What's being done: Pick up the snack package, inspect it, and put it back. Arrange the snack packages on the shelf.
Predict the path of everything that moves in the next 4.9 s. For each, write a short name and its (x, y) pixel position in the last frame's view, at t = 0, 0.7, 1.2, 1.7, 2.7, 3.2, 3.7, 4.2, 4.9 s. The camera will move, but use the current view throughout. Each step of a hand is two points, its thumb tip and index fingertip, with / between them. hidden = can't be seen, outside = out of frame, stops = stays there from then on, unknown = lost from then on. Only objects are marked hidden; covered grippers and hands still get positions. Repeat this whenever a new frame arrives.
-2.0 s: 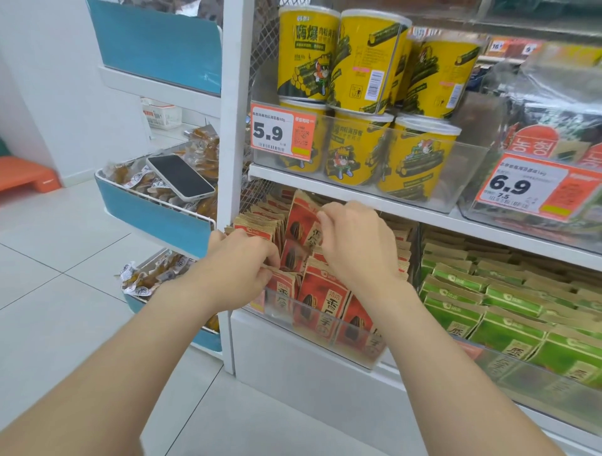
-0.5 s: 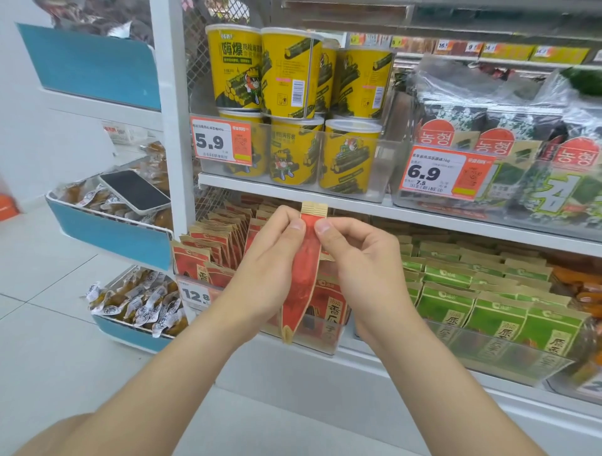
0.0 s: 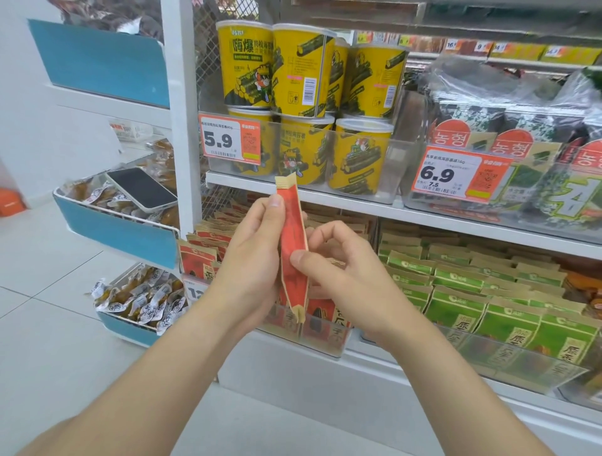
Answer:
red sunflower seed packet: (293, 247) (323, 202) (326, 203) (323, 202) (308, 266) (321, 295) (313, 304) (303, 291) (324, 226)
left hand: (279, 198)/(301, 217) (312, 230)/(311, 252) (316, 246)/(308, 257) (306, 258)/(310, 265) (293, 221)/(310, 219) (329, 243)/(313, 245) (316, 254)/(303, 267) (301, 235)/(298, 260) (315, 267)/(292, 252)
right hand: (294, 257)/(310, 257) (329, 223)/(322, 244) (331, 222)/(326, 243) (331, 221)/(323, 245) (322, 242)/(317, 238) (338, 234)/(345, 270) (327, 243)/(326, 260) (329, 239)/(323, 252) (339, 226)/(328, 221)

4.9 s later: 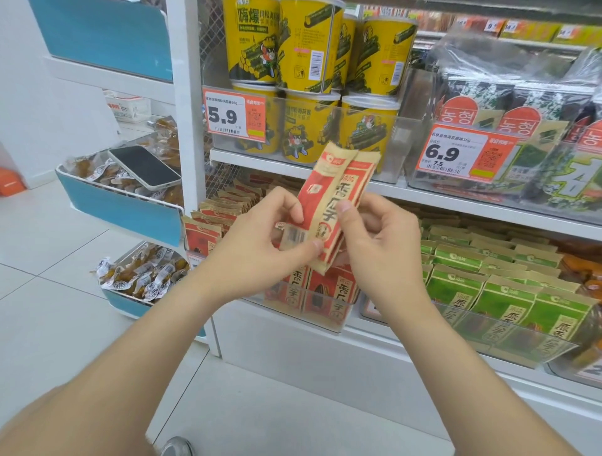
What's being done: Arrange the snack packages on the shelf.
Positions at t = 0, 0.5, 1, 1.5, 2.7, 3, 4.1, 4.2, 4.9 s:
red sunflower seed packet: (329, 202) (327, 195) (320, 178) (311, 170) (322, 241) (316, 235) (315, 191) (314, 192) (304, 234)
left hand: (320, 242)/(297, 227) (293, 234)/(304, 212) (294, 224)/(296, 206) (287, 217)/(283, 198) (320, 220)/(341, 219) (310, 207)/(317, 231) (306, 223)/(314, 242) (305, 227)/(312, 246) (296, 216)/(315, 214)
right hand: (344, 202)/(333, 197) (334, 225)/(334, 192) (322, 229)/(331, 195) (324, 217)/(310, 227) (322, 206)/(327, 204) (334, 213)/(332, 198) (320, 219)/(317, 240) (321, 221)/(319, 241) (304, 243)/(341, 214)

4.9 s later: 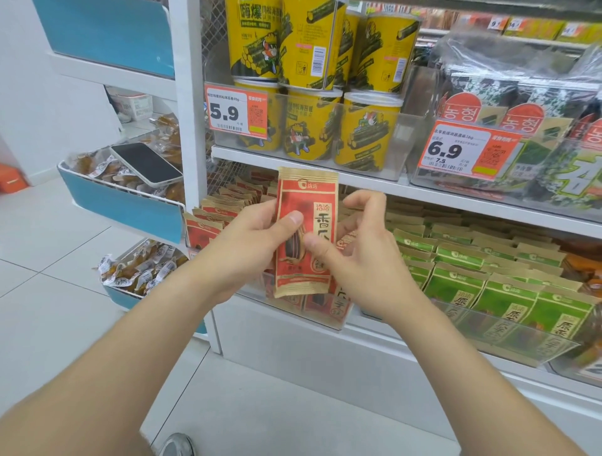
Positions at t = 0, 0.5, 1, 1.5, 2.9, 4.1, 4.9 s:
red sunflower seed packet: (306, 231) (305, 247) (338, 193) (262, 207) hidden hidden hidden
red sunflower seed packet: (269, 215) (269, 215) (269, 215) hidden (259, 197) (324, 272) (323, 265)
left hand: (297, 213)/(316, 211) (288, 206)/(314, 208) (212, 221)/(243, 206) (238, 247)/(251, 246) (233, 231)/(261, 225) (337, 223)/(325, 231) (321, 216)/(321, 237)
right hand: (305, 239)/(343, 211) (325, 226)/(327, 230) (359, 197)/(371, 204) (278, 208)/(284, 209) (292, 192)/(282, 186) (350, 224)/(338, 239) (337, 235)/(331, 241)

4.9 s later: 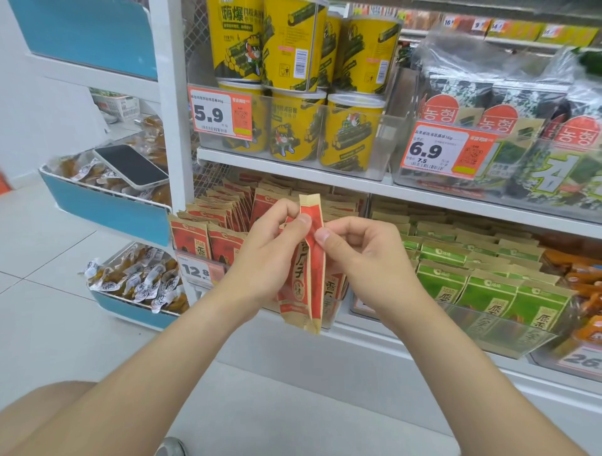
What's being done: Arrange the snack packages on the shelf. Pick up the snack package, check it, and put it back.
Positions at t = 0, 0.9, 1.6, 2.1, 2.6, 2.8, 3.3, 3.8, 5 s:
red sunflower seed packet: (306, 265) (297, 217) (314, 195) (320, 206) (291, 246) (301, 260) (297, 274) (299, 270) (305, 268)
left hand: (306, 217)/(305, 237) (294, 209)/(297, 234) (312, 230)/(304, 247) (306, 238)/(303, 257) (300, 218)/(287, 225) (311, 225)/(296, 245) (306, 230)/(294, 255) (314, 226)/(308, 235) (302, 221)/(310, 218)
right hand: (322, 235)/(316, 241) (302, 241)/(315, 243) (320, 225)/(325, 244) (325, 235)/(331, 254) (299, 270)/(314, 292) (307, 237)/(320, 268) (312, 233)/(318, 261) (322, 219)/(323, 244) (310, 224)/(317, 243)

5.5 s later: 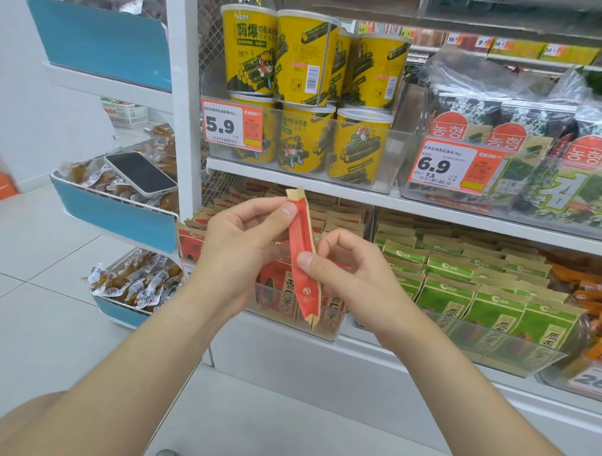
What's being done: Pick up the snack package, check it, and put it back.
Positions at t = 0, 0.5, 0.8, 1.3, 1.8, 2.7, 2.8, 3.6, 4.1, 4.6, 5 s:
red sunflower seed packet: (304, 258) (329, 229) (330, 223) (327, 222) (301, 248) (349, 246) (345, 244) (294, 195) (251, 228) hidden hidden
left hand: (288, 214)/(294, 209) (323, 259)/(309, 261) (321, 251)/(317, 261) (309, 252)/(316, 264) (300, 246)/(311, 236) (306, 243)/(330, 264) (301, 241)/(326, 262) (222, 234)/(241, 221) (240, 251)/(239, 248) (247, 245)/(245, 236) (242, 261)/(246, 240)
right hand: (302, 261)/(321, 266) (322, 231)/(334, 256) (326, 229)/(334, 258) (328, 233)/(319, 261) (282, 295)/(315, 264) (384, 220)/(385, 233) (381, 220)/(387, 231) (316, 190)/(309, 189) (263, 225)/(255, 222) (272, 214)/(271, 229) (277, 217)/(273, 224)

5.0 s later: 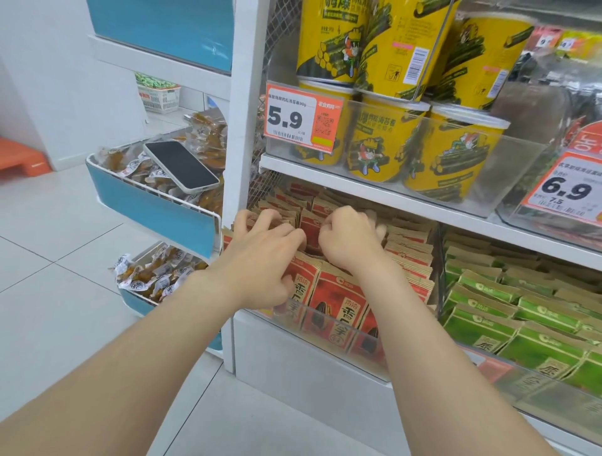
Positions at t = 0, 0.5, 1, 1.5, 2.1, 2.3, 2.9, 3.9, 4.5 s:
red sunflower seed packet: (311, 228) (336, 207) (389, 248) (399, 279) (392, 296) (395, 299) (372, 279) (405, 234) (399, 233)
left hand: (291, 279)/(297, 253) (312, 248)/(310, 233) (378, 222)/(387, 238) (442, 232)/(429, 266) (418, 237)/(415, 271) (418, 249)/(414, 279) (384, 225)/(397, 256) (423, 257)/(418, 307) (408, 250)/(397, 285)
right hand: (332, 229)/(325, 236) (377, 202)/(369, 200) (442, 230)/(428, 231) (449, 279)/(425, 303) (437, 256)/(415, 253) (436, 259)/(422, 260) (395, 286)/(408, 290) (443, 261)/(434, 290) (414, 300)/(420, 307)

